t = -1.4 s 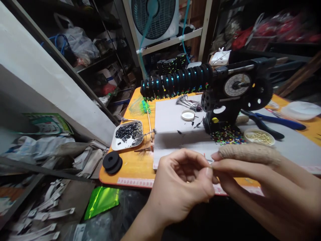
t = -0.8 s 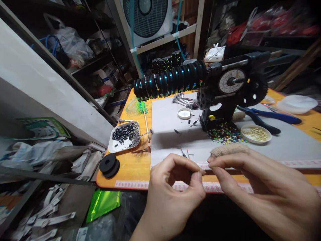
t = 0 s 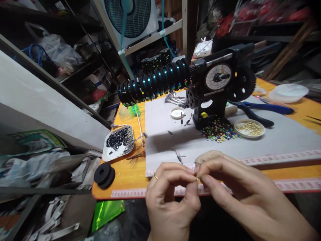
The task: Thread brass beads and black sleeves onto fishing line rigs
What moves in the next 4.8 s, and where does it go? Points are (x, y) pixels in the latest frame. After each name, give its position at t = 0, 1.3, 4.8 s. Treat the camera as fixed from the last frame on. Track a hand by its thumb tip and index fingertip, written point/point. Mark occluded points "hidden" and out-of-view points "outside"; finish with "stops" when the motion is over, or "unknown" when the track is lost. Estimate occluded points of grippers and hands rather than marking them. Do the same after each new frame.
thin clear fishing line rig: (198, 177) (200, 180) (207, 169)
left hand: (195, 177)/(199, 183) (200, 186)/(196, 185) (191, 171)/(194, 172)
right hand: (200, 178)/(197, 185) (206, 180)/(207, 189) (219, 173)/(219, 168)

